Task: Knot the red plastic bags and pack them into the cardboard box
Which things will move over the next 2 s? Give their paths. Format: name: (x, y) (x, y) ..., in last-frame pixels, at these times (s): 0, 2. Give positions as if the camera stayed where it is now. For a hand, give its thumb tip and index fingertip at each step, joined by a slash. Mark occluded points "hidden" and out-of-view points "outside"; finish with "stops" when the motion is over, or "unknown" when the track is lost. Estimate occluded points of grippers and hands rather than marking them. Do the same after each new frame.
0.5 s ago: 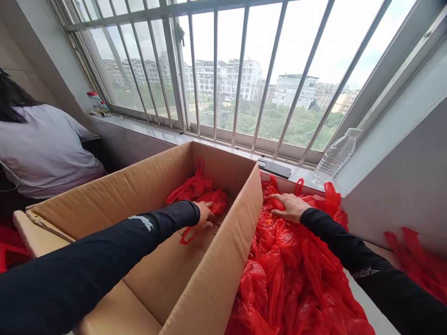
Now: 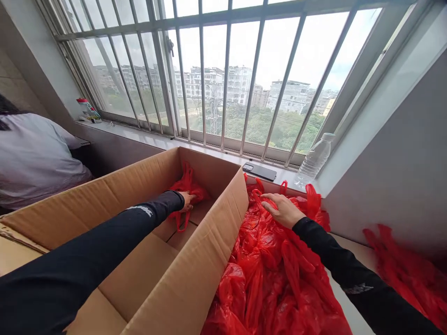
knotted red plastic bag: (187, 202) (202, 218)
right hand: (264, 204)/(261, 199) (242, 185)/(246, 180)

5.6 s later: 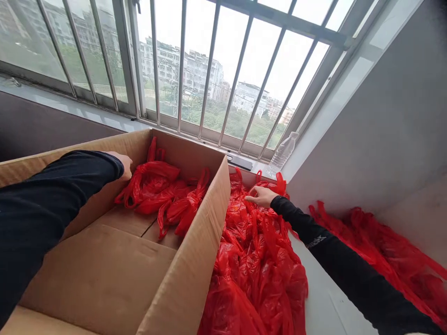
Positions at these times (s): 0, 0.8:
right hand: (246, 199)/(251, 196) (256, 229)/(253, 219)

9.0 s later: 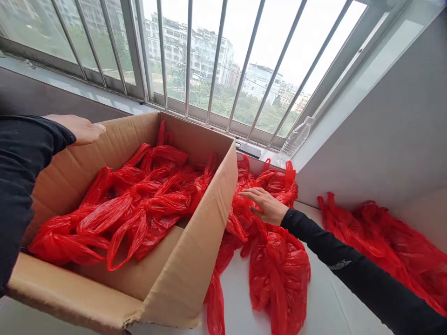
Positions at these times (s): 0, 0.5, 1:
knotted red plastic bag: (242, 212) (253, 204) (282, 167)
left hand: (106, 126)/(90, 133) (117, 127)/(89, 134) (112, 138)/(104, 133)
right hand: (252, 207)/(240, 195) (249, 207)/(246, 205) (301, 146)/(297, 142)

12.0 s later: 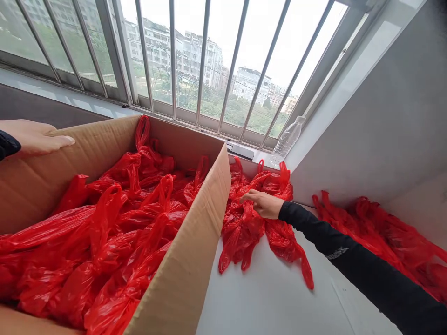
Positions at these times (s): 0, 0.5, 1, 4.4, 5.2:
knotted red plastic bag: (249, 214) (230, 181) (198, 126) (157, 179) (157, 179)

